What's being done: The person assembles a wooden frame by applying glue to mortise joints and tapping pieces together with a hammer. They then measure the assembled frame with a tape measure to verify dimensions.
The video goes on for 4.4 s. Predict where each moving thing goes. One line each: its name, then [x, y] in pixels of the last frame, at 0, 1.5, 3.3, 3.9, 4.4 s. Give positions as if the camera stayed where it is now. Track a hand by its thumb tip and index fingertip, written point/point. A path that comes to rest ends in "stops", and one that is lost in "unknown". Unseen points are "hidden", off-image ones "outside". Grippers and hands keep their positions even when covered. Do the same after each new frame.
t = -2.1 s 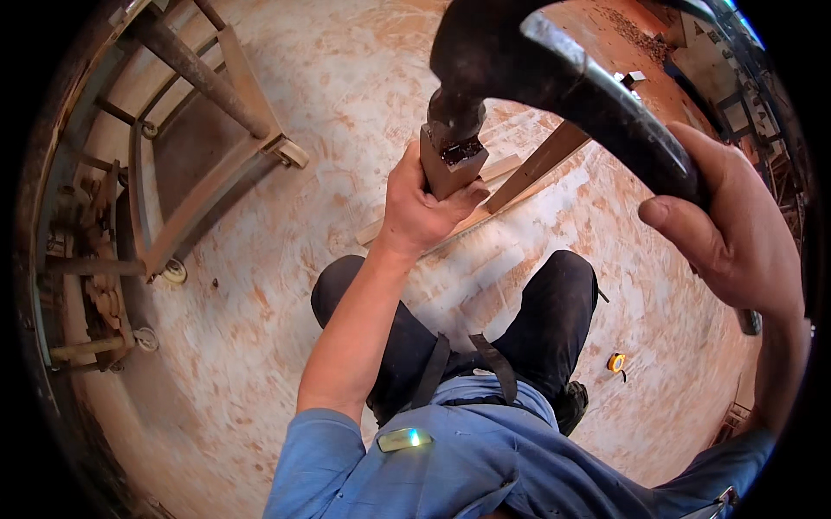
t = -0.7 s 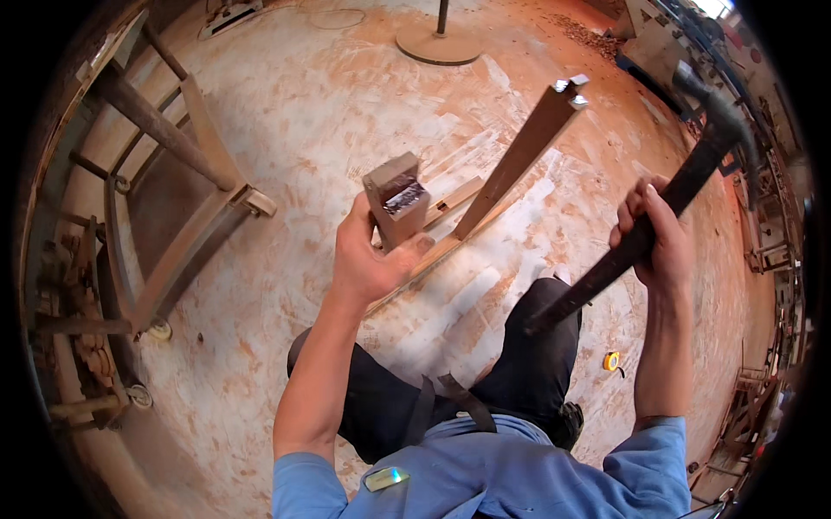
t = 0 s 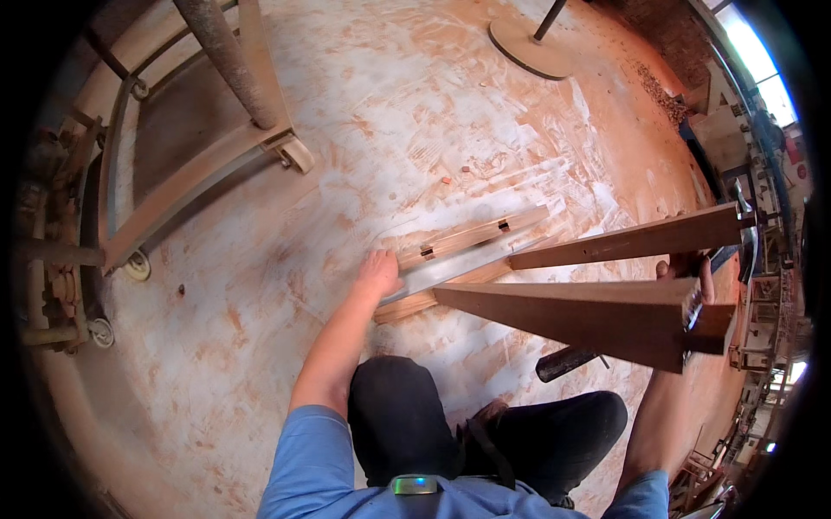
claw hammer: [669, 279] [649, 245] hidden [801, 246] [795, 276]
wooden rail with two mortises: [461, 240] [689, 82] [777, 221] [771, 238] [761, 201]
wooden frame with two crosspieces: [571, 315] [510, 277] [603, 339] stops
left hand: [397, 277]/[389, 260] [405, 188]/[386, 18] unknown
right hand: [708, 263]/[702, 237] [661, 219]/[654, 214] unknown

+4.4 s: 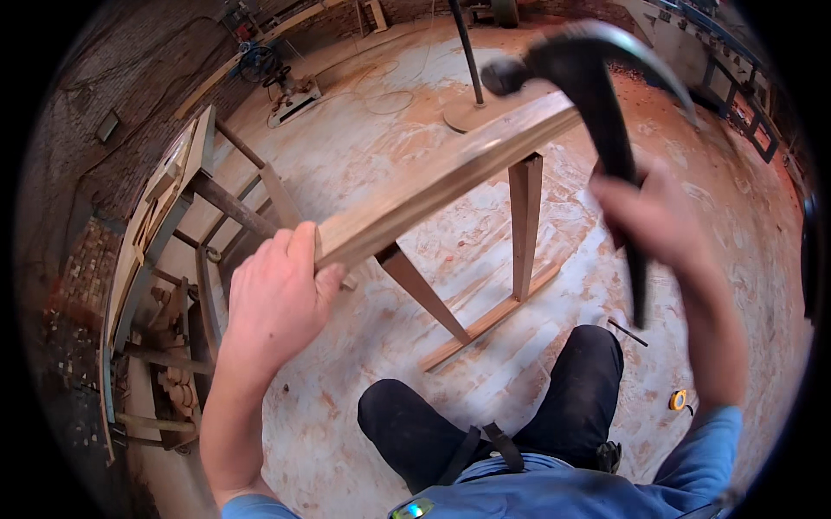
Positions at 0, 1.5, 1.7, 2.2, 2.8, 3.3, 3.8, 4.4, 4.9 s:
claw hammer: [610, 143] [411, 257] [411, 257] [407, 255] [425, 263] [460, 81] [361, 57] [415, 151] [565, 56]
wooden rail with two mortises: [435, 182] [358, 127] [350, 127] [347, 125] [397, 139] [396, 171] [397, 184] [408, 194] [434, 172]
wooden frame with two crosspieces: [422, 292] [381, 252] [379, 252] [376, 251] [388, 260] [395, 268] [405, 279] [408, 292] [424, 286]
left hand: [339, 269]/[309, 247] [306, 193]/[292, 183] [299, 193]/[285, 191] [291, 189]/[277, 196] [314, 213]/[291, 197] [323, 242]/[301, 234] [343, 250]/[313, 245] [340, 267]/[316, 249] [347, 267]/[321, 246]
right hand: [588, 183]/[597, 193] [406, 264]/[404, 265] [404, 265]/[402, 265] [403, 266]/[402, 264] [411, 275]/[412, 271] [477, 121]/[473, 103] [363, 76]/[410, 65] [431, 179]/[474, 159] [570, 70]/[593, 71]

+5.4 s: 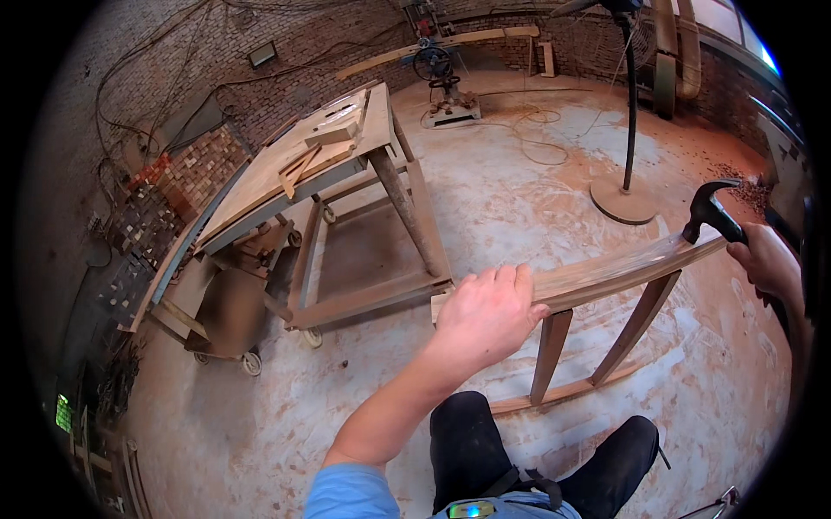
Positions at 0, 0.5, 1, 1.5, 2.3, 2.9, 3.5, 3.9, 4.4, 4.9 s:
claw hammer: [734, 234] [653, 248] [638, 251] [651, 215] [804, 253] [753, 244] [794, 192] [762, 245] [731, 211] [632, 272]
wooden rail with two mortises: [597, 275] [608, 269] [605, 276] [604, 277] [648, 266] [646, 264] [649, 272] [637, 271] [591, 285] [608, 285]
wooden frame with two crosspieces: [548, 354] [574, 340] [571, 341] [574, 346] [593, 362] [599, 355] [600, 357] [591, 368] [567, 337] [567, 328]
left hand: [533, 310]/[515, 287] [534, 301]/[527, 267] [533, 306]/[526, 270] [535, 309]/[530, 274] [648, 294]/[633, 263] [645, 293]/[634, 263] [640, 297]/[633, 267] [644, 293]/[641, 257] [676, 281]/[674, 253] [677, 293]/[673, 266]
right hand: [731, 255]/[740, 252] [657, 264]/[675, 264] [648, 276]/[668, 270] [660, 245]/[677, 234] [774, 185]/[780, 200] [746, 261]/[759, 256] [778, 213]/[786, 222] [762, 270]/[768, 276] [707, 200]/[710, 205] [652, 297]/[663, 279]

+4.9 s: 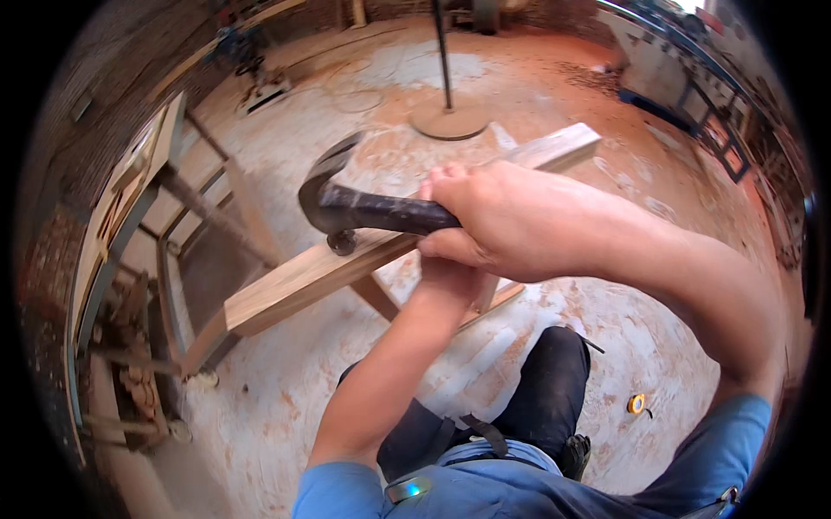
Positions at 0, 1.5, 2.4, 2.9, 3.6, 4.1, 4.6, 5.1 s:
claw hammer: [409, 215] [598, 142] [577, 434] [577, 426] stops
yellow tape measure: [636, 404] [636, 404] [636, 404] [633, 397] [608, 394] [502, 333] [365, 358] [450, 370]
wooden rail with two mortises: [405, 234] [446, 203] [375, 126] [268, 260] [285, 384] [314, 384] stops
wooden frame with two crosspieces: [377, 296] [360, 280] [417, 300] [373, 367] [408, 416] [424, 404] [420, 391] [420, 391]
left hand: [495, 211]/[480, 185] [466, 198]/[458, 162] [373, 148]/[357, 120] [282, 247]/[270, 240] [296, 379]/[290, 380] [323, 374]/[307, 373] [393, 377]/[397, 376] [289, 316]/[292, 315]
right hand: [442, 237]/[456, 208] [603, 161]/[623, 174] [565, 447]/[572, 453] [622, 409]/[639, 400] [630, 392]/[618, 393] [529, 331]/[525, 315] [391, 386]/[394, 360] [508, 395]/[515, 401]

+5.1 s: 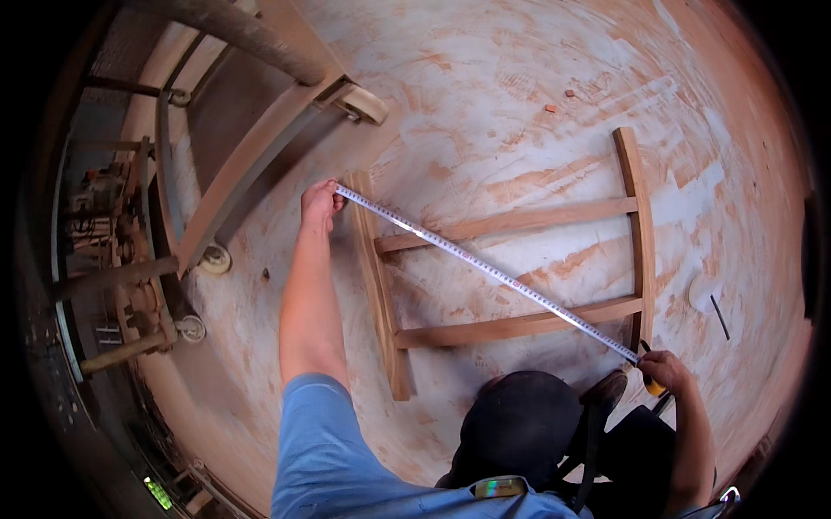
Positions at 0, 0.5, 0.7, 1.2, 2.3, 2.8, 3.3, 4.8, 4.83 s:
yellow tape measure: [654, 383] [634, 385] [637, 389] [656, 400] [660, 392] [659, 393] [655, 391] [605, 386] [606, 386]
wooden frame with two crosspieces: [522, 326] [522, 326] [522, 326] [522, 326] [522, 326] [522, 326] [522, 326] [507, 316] [507, 315]
left hand: [334, 181]/[339, 179] [341, 171]/[348, 169] [322, 170]/[329, 168] [316, 175]/[307, 170] [451, 281]/[447, 269] [475, 304]/[475, 292] [486, 312]/[485, 301] [373, 280]/[352, 276] [372, 279]/[352, 276]
right hand: [638, 363]/[638, 369] [622, 378]/[622, 382] [619, 373]/[618, 375] [636, 380]/[635, 385] [635, 366]/[634, 373] [636, 367]/[633, 372] [634, 366]/[631, 371] [584, 386]/[595, 383] [585, 386]/[596, 383]

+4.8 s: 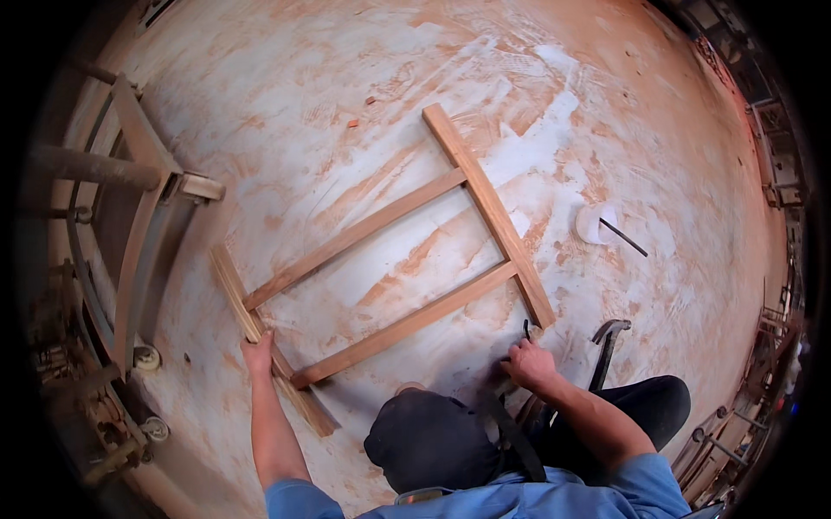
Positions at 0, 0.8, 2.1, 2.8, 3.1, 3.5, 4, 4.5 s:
yellow tape measure: [521, 357] [526, 367] [526, 367] [526, 367] [526, 367] [526, 367] [525, 370] [473, 371]
wooden rail with two mortises: [265, 343] [230, 376] [202, 441] [208, 432] [206, 376] [250, 353] [268, 350] [269, 351]
wooden frame with two crosspieces: [408, 324] [404, 339] [288, 207] [294, 207] [362, 246] [398, 310] [403, 315] [410, 319]
left hand: [268, 332]/[254, 335] [231, 351]/[222, 349] [182, 432]/[210, 435] [188, 419]/[211, 421] [194, 362]/[204, 359] [258, 350]/[252, 345] [278, 353]/[261, 355] [417, 358]/[420, 347]
right hand: [503, 364]/[517, 357] [473, 297]/[448, 296] [275, 231]/[294, 213] [311, 232]/[305, 205] [386, 264]/[357, 248] [429, 302]/[416, 298] [512, 379]/[514, 358] [460, 377]/[458, 364]

